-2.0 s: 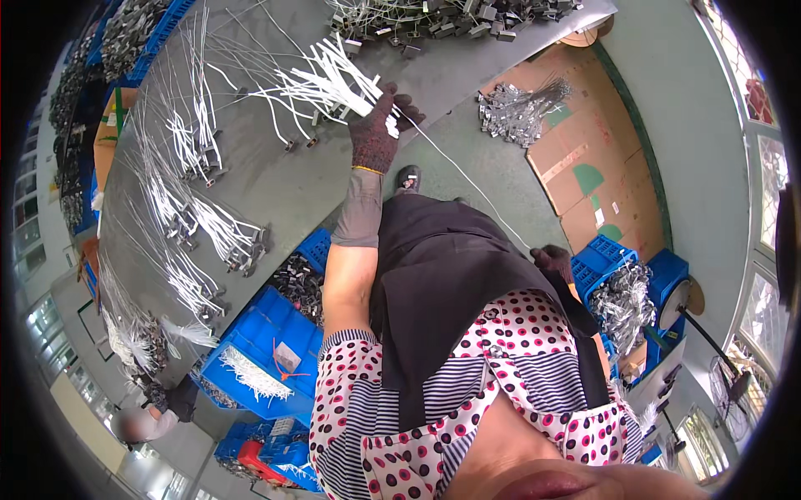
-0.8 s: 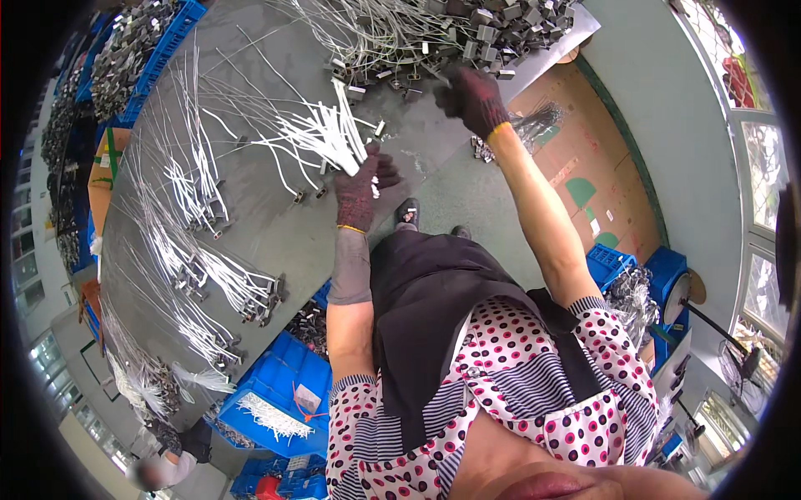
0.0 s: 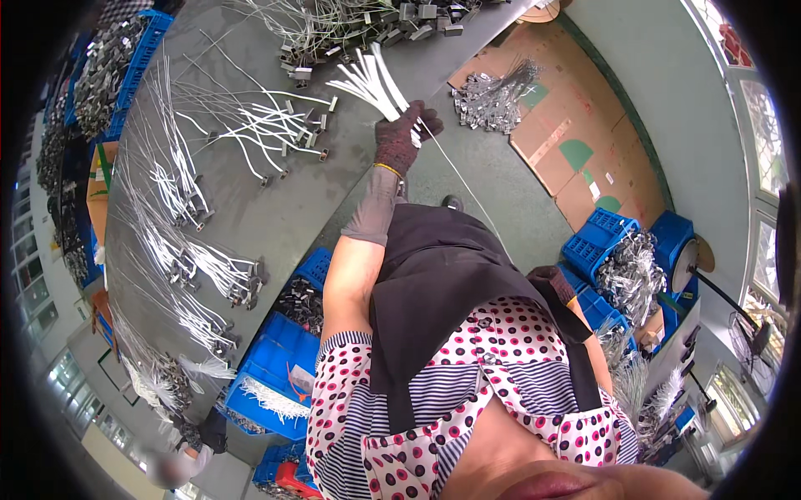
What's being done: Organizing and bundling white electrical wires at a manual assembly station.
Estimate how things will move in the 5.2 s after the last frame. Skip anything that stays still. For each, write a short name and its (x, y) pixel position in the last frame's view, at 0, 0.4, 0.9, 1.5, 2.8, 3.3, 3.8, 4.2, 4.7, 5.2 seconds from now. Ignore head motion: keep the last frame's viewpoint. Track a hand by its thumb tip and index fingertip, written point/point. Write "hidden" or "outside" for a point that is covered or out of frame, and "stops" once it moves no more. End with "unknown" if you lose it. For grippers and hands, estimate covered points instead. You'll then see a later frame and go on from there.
bundle of white sleeving tubes: (379, 90) (315, 95) (369, 115) (259, 127) (340, 106) (291, 149) (359, 122) (274, 135) (267, 117) (267, 137)
white wire with metal block: (461, 179) (453, 167) (367, 113) (295, 65) hidden hidden hidden hidden hidden hidden
white wire with metal block: hidden hidden hidden (405, 27) (474, 167) (451, 177) (366, 126) (296, 125) (266, 94) (266, 94)
left hand: (415, 106)/(422, 106) (352, 86)/(363, 82) (408, 127)/(415, 123) (288, 128)/(291, 133) (384, 99)/(389, 92) (331, 126)/(337, 117) (397, 134)/(405, 128) (322, 126)/(330, 125) (309, 122)/(311, 123) (306, 128)/(317, 135)
right hand: (532, 279)/(528, 277) (538, 268)/(537, 271) (448, 132)/(441, 141) (421, 28)/(421, 32) (556, 248)/(556, 255) (555, 227)/(557, 234) (464, 160)/(461, 168) (391, 157)/(392, 161) (332, 78)/(345, 65) (408, 29)/(399, 10)

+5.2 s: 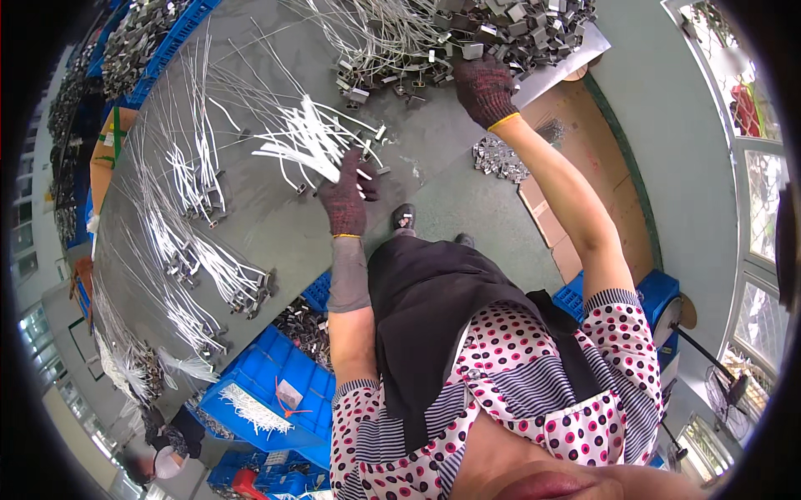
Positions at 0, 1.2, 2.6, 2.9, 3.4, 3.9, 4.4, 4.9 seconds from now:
bundle of white sleeving tubes: (313, 150) (346, 142) (328, 122) (271, 159) (422, 130) (397, 130) (346, 149) (373, 155)
white wire with metal block: (448, 52) (483, 215) (336, 116) (323, 107) hidden hidden hidden hidden
white wire with metal block: hidden (453, 78) (453, 78) (459, 81) (469, 142) (488, 217) (473, 219) (404, 159)
left hand: (356, 151)/(362, 159) (391, 139)/(392, 131) (354, 142)/(350, 150) (313, 151)/(317, 153) (455, 153)/(457, 148) (438, 142)/(444, 138) (387, 147)/(395, 137) (425, 170)/(431, 162)
right hand: (466, 76)/(462, 56) (552, 288)/(553, 294) (378, 119)/(386, 123) (454, 108)/(466, 101) (514, 206)/(507, 205) (539, 303)/(540, 309) (543, 289)/(546, 296) (470, 205)/(474, 221)

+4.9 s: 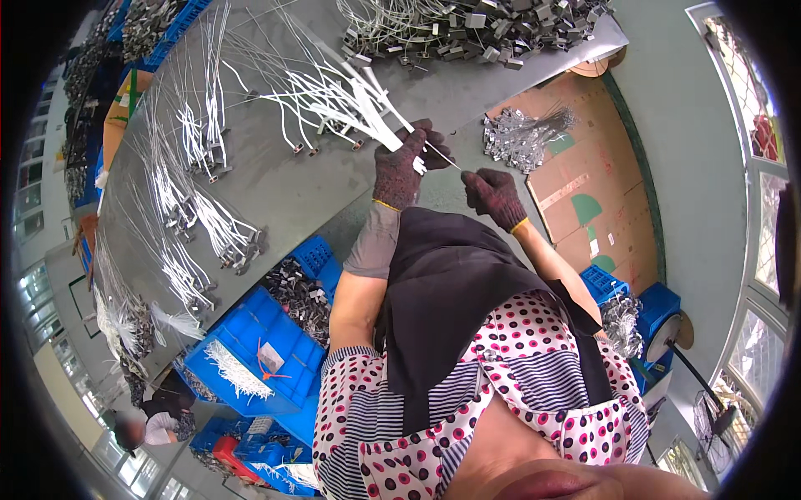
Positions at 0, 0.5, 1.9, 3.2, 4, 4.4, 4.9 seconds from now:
bundle of white sleeving tubes: (370, 115) (383, 94) (375, 85) (353, 94) (371, 96) (458, 95) (410, 91)
white wire with metal block: (400, 120) (351, 73) hidden hidden hidden hidden hidden
white wire with metal block: hidden hidden (491, 176) (336, 77) hidden hidden hidden
white wire with metal block: hidden hidden hidden hidden (488, 67) (495, 187) (486, 205)
left hand: (421, 133)/(430, 127) (411, 127)/(416, 121) (421, 88)/(425, 84) (375, 110)/(378, 113) (403, 108)/(410, 113) (481, 117)/(485, 115) (450, 114)/(455, 102)
right hand: (467, 176)/(471, 194) (409, 76)/(405, 101) (544, 283)/(543, 292) (376, 97)/(385, 88) (497, 120)/(493, 114) (527, 256)/(520, 250) (535, 299)/(531, 286)

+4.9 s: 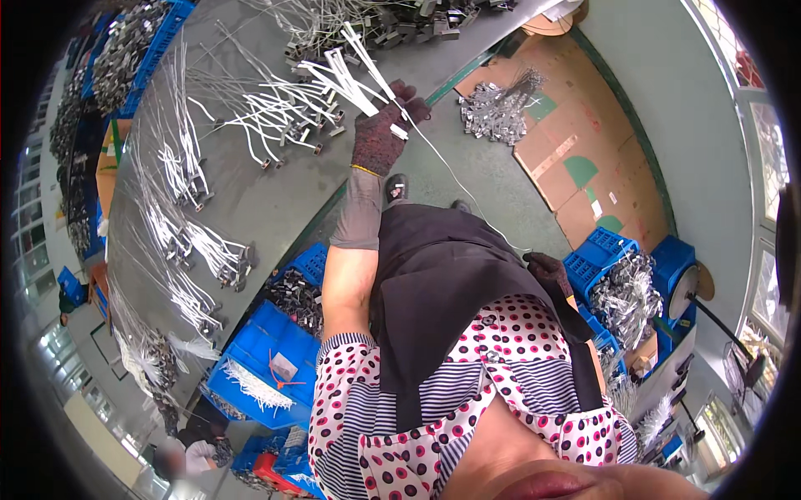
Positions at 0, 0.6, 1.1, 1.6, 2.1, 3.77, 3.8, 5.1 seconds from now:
bundle of white sleeving tubes: (353, 87) (297, 110) (367, 119) (306, 124) (293, 120) (244, 138) (235, 139) (165, 149)
white wire with metal block: (458, 182) (435, 174) (434, 159) (389, 155) (384, 150) (292, 122) (288, 123) (252, 138)
left hand: (396, 100)/(401, 88) (336, 103)/(347, 94) (402, 135)/(415, 128) (357, 122)/(362, 116) (341, 121)/(347, 118) (292, 125)/(293, 122) (286, 128)/(288, 127) (219, 136)/(210, 127)
right hand: (533, 272)/(527, 259) (538, 262)/(535, 251) (487, 203)/(483, 200) (442, 194)/(437, 196) (456, 192)/(453, 202) (325, 100)/(328, 113) (331, 101)/(331, 114) (331, 136)/(331, 128)

